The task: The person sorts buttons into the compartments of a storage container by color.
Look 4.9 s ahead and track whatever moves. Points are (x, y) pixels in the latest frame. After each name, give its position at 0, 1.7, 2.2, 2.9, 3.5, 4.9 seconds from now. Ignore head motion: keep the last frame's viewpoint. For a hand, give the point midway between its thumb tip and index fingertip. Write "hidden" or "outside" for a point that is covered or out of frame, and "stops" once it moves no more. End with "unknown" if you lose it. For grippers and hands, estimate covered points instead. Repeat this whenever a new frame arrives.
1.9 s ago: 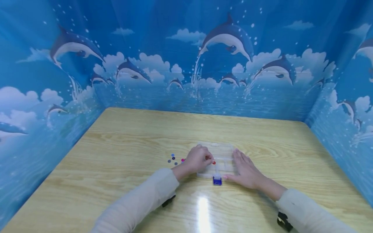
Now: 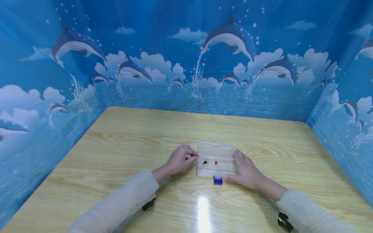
left hand: (198, 157) (183, 163) (180, 165) (174, 171) (173, 174) (171, 175)

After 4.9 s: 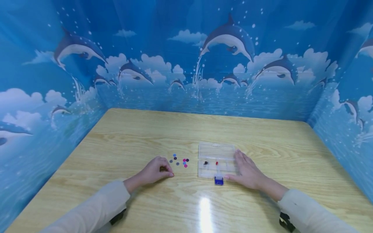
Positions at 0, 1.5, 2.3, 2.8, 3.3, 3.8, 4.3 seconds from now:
red button: (173, 175) (174, 171) (176, 168) (179, 167) (181, 166) (185, 163) (187, 161)
left hand: (172, 175) (172, 171) (173, 169) (176, 167) (179, 165) (183, 162) (185, 161)

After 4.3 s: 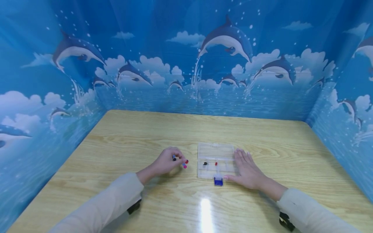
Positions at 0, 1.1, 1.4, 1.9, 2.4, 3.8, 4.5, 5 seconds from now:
red button: (186, 162) (192, 159) (197, 159) (203, 159) (211, 161) stops
left hand: (184, 162) (190, 160) (194, 159) (201, 158) (209, 161) (213, 161) (204, 156) (199, 154)

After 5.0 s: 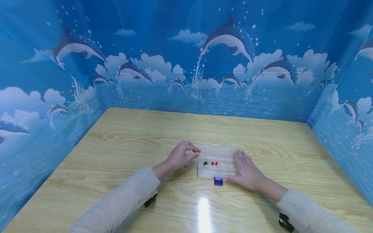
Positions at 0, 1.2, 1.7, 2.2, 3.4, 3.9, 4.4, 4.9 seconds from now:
left hand: (200, 153) (191, 160) (188, 166) (186, 167) (185, 167) (184, 168) (183, 165) (185, 163)

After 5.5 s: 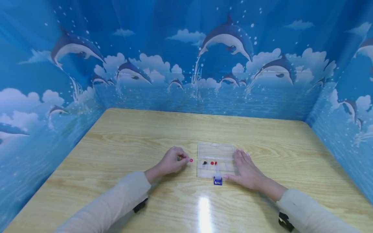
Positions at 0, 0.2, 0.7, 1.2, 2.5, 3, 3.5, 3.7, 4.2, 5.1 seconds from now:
pink button: (191, 160) (192, 160) (196, 160) (201, 159) (219, 161) (223, 163) (224, 165) (224, 165) (225, 168) (225, 168)
left hand: (188, 161) (189, 161) (193, 160) (199, 160) (217, 162) (221, 163) (223, 165) (223, 165) (222, 164) (210, 154)

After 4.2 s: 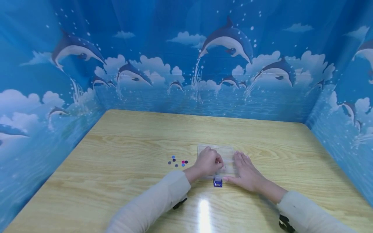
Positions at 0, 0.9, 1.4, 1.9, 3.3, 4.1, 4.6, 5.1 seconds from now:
left hand: (222, 166) (210, 156) (203, 154) (197, 153) (185, 159) (184, 162) stops

